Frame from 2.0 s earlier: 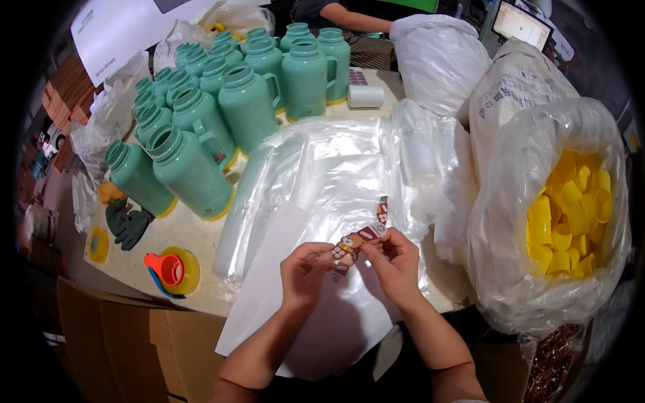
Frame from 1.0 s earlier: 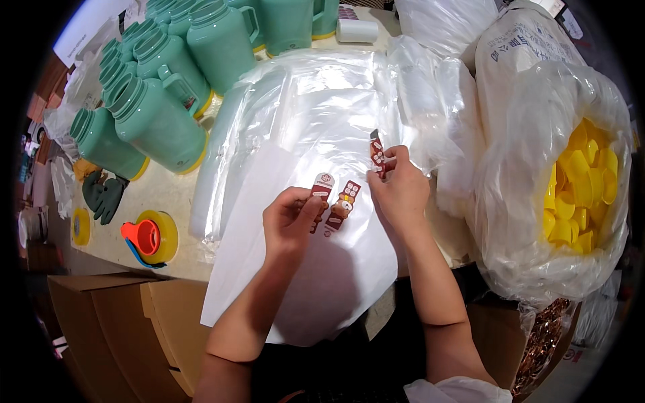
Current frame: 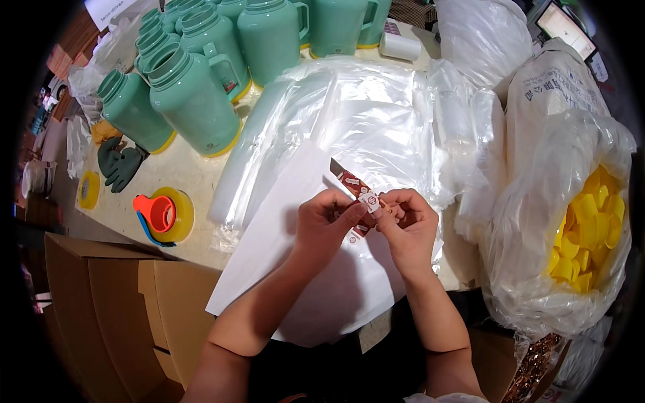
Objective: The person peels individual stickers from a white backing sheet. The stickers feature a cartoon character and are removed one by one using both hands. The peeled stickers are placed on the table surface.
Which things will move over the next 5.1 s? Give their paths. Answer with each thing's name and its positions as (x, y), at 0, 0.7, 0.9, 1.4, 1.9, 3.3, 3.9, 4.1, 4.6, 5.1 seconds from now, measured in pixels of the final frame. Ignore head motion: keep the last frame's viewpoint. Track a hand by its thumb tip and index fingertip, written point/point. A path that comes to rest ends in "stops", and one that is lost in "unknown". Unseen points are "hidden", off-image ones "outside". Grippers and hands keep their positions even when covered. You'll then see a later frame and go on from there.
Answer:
sticker-wrapped metal blade: (354, 184) (333, 202) (335, 200) (344, 196) (355, 199) (391, 217) (389, 215) (389, 211) (393, 215) (397, 217)
red cartoon bear sticker: (364, 205) (349, 213) (348, 208) (355, 209) (342, 209) (362, 209) (370, 208) (370, 210) (375, 212) (378, 219)
left hand: (363, 206)/(358, 212) (362, 208)/(362, 203) (359, 208)/(357, 202) (355, 215)/(355, 206) (353, 219)/(355, 208) (362, 220)/(362, 211) (364, 220)/(362, 208) (364, 220)/(361, 211) (360, 224)/(356, 222) (363, 227)/(359, 226)
right hand: (378, 210)/(381, 201) (364, 223)/(368, 215) (364, 218)/(368, 213) (373, 215)/(371, 203) (374, 216)/(362, 212) (377, 226)/(377, 213) (376, 224)/(380, 201) (381, 216)/(382, 192) (382, 220)/(383, 208) (387, 223)/(387, 220)

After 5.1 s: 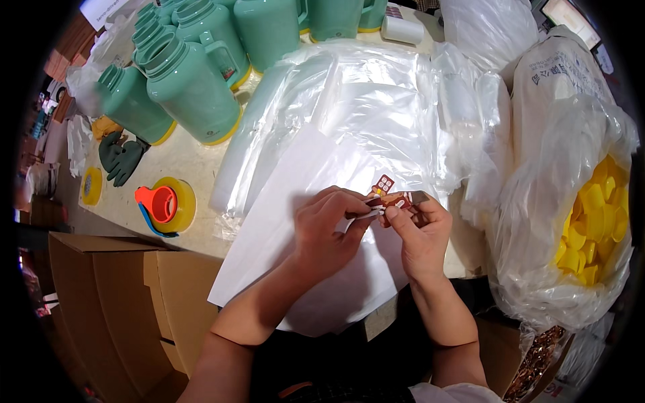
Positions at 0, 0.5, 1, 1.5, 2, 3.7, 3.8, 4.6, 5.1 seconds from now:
white backing sheet: (314, 235) (314, 235) (314, 235) (314, 235) (314, 235) (329, 253) (329, 253) (317, 253) (328, 239)
sticker-wrapped metal blade: (401, 200) (400, 202) (397, 203) (429, 159) (395, 165) (406, 163) (406, 163) (406, 163) (405, 157)
red cartoon bear sticker: (381, 204) (383, 202) (384, 201) (422, 159) (392, 160) (403, 158) (403, 158) (403, 158) (400, 151)
red cartoon bear sticker: (379, 189) (379, 189) (379, 189) (379, 189) (379, 189) (375, 215) (375, 215) (360, 217) (382, 200)
left hand: (366, 212)/(361, 211) (369, 203)/(361, 188) (368, 205)/(362, 192) (330, 170)/(331, 161) (321, 170)/(323, 164) (364, 199)/(381, 194) (364, 200)/(381, 195) (356, 213)/(369, 208) (326, 188)/(321, 184)
right hand: (390, 208)/(390, 204) (391, 208)/(390, 201) (386, 210)/(390, 189) (436, 158)/(446, 145) (400, 195)/(410, 174) (390, 190)/(382, 199) (390, 190)/(382, 199) (386, 197)/(380, 204) (406, 172)/(409, 168)

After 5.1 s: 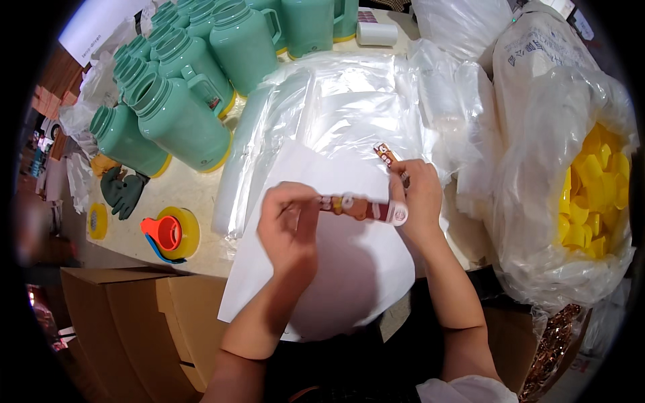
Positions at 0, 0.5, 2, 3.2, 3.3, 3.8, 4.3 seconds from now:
sticker-wrapped metal blade: (391, 161) (412, 156) (404, 182) (372, 215) (374, 215) (374, 210) (371, 210)
red cartoon bear sticker: (386, 156) (418, 151) hidden hidden hidden hidden hidden
red cartoon bear sticker: (358, 208) (354, 173) (381, 190) (358, 214) (360, 214) (363, 214) (366, 219)
left hand: (315, 201)/(310, 198) (325, 181)/(324, 180) (347, 194)/(346, 197) (369, 213)/(363, 215) (371, 216)/(366, 215) (374, 219)/(369, 214) (373, 213)/(367, 210)
right hand: (396, 175)/(399, 171) (419, 151)/(420, 152) (404, 191)/(403, 193) (386, 200)/(380, 225) (389, 200)/(380, 224) (385, 209)/(383, 205) (379, 222)/(374, 207)

